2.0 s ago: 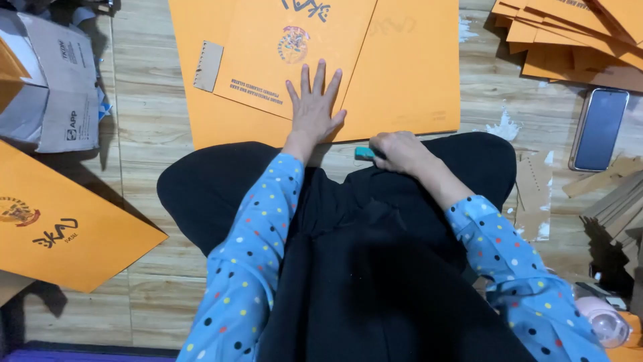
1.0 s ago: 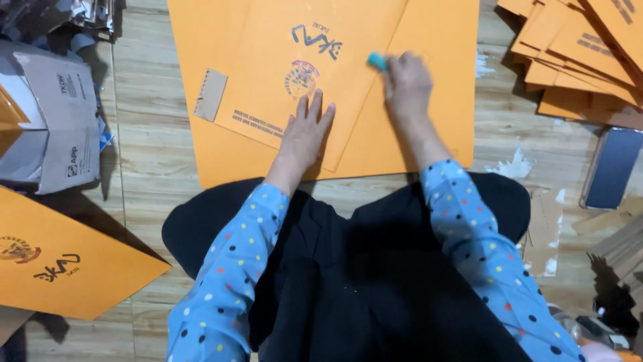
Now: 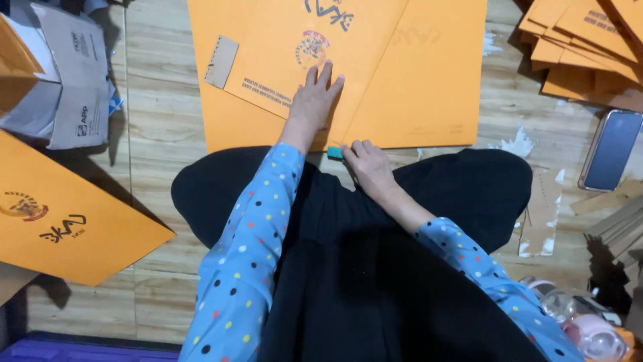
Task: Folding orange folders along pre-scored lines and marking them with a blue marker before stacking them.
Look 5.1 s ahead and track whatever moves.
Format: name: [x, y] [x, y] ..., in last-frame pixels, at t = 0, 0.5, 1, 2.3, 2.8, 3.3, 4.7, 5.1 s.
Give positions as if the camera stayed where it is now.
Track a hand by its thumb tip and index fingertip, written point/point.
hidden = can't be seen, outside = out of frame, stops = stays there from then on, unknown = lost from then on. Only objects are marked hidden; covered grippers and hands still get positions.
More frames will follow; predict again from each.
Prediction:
teal marker tool: [336, 153] [360, 101] outside [346, 194] stops
orange printed folder: [313, 58] [313, 58] [313, 58] [309, 44] [636, 25] hidden hidden hidden
orange printed folder: [422, 85] [422, 85] [422, 85] [422, 85] [422, 85] [339, 77] [382, 80] [383, 77]
left hand: [321, 125]/[341, 76] [312, 117]/[339, 77] [311, 116]/[338, 75] [309, 131]/[313, 102] [311, 124]/[279, 95] [340, 147]/[346, 127] [381, 109]/[387, 98] [400, 105]/[400, 95]
right hand: [346, 154]/[346, 146] [371, 112]/[364, 95] outside [346, 123]/[358, 106] outside/[618, 71] [552, 57]/[541, 66] [392, 132]/[413, 102] [386, 134]/[412, 83]

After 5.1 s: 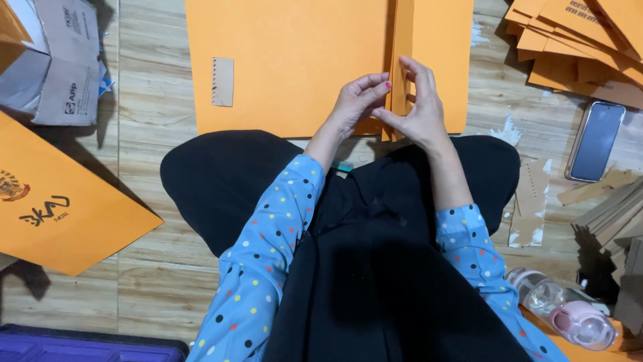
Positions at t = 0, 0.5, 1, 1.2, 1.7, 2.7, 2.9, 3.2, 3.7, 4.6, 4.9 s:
orange printed folder: [372, 58] [370, 60] [368, 60] [353, 54] [364, 50] [395, 5] [393, 2] [404, 6] [378, 48] [365, 51] [365, 52]
left hand: [388, 85]/[389, 77] [386, 84]/[387, 80] [379, 96]/[381, 97] [355, 98]/[353, 83] [253, 75]/[207, 61] [227, 28]/[208, 8] [222, 28]/[202, 4] [248, 32]/[231, 11] [306, 71]/[302, 67] [312, 61]/[303, 50] [300, 65]/[290, 61]
right hand: [374, 110]/[400, 59] [375, 111]/[402, 60] [398, 41]/[432, 35] [404, 45]/[426, 41] [516, 33]/[521, 15] [525, 48]/[550, 28] [529, 51]/[552, 29] [530, 50]/[548, 42] [475, 47]/[474, 49] [370, 61]/[408, 10] [370, 58]/[410, 12]

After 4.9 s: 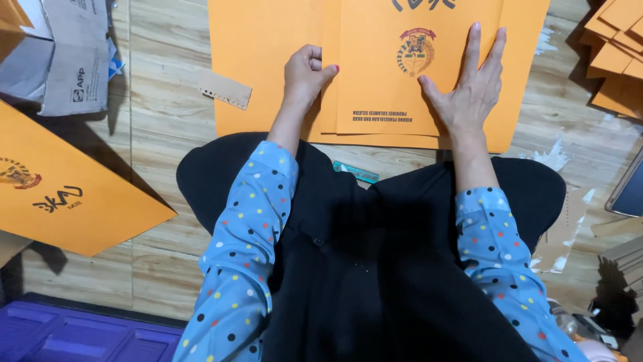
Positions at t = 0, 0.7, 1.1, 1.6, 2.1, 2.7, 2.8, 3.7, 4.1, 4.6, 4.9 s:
small notched cardboard template: [225, 89] [225, 89] [255, 71] [298, 45] [334, 91] [333, 109] stops
left hand: [335, 67]/[324, 63] [334, 72]/[318, 58] [262, 98]/[214, 50] [297, 79]/[299, 43] [334, 127]/[333, 78] [323, 137]/[333, 101] [323, 138]/[333, 102] [322, 131]/[335, 103] [322, 133]/[336, 99] [324, 121]/[334, 102] [324, 106]/[333, 108]

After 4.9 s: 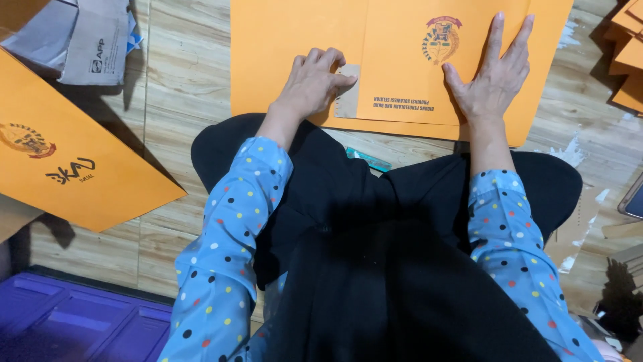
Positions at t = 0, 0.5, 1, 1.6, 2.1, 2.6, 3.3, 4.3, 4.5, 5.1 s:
left hand: [341, 88]/[349, 90] [336, 116]/[352, 80] [337, 116]/[352, 80] [338, 117]/[354, 77] [337, 119]/[353, 74] [338, 118]/[353, 71] [344, 120]/[353, 70] [338, 100]/[351, 83] [339, 119]/[355, 75] [341, 118]/[356, 74]

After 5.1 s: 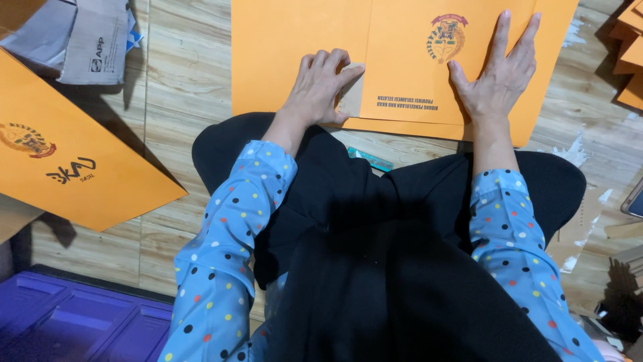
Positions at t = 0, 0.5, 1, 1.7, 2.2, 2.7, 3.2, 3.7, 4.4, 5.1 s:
left hand: [344, 117]/[359, 73] [346, 119]/[359, 73] [344, 117]/[359, 71] [346, 116]/[360, 74] [341, 85]/[356, 81] [344, 116]/[359, 74] [345, 117]/[360, 75] [343, 87]/[358, 79] [346, 118]/[356, 78] [346, 119]/[356, 76]

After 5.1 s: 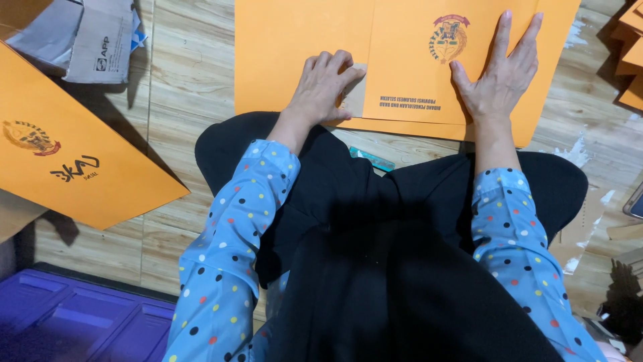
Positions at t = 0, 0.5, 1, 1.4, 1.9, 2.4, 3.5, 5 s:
small notched cardboard template: [355, 92] [357, 86] [357, 85] [356, 85] [357, 85] [358, 85] [356, 77] [352, 87]
left hand: [348, 119]/[358, 75] [339, 101]/[356, 81] [338, 99]/[354, 84] [335, 104]/[354, 86] [335, 103]/[352, 87] [358, 117]/[355, 89] [355, 103]/[358, 88] [365, 106]/[366, 101]

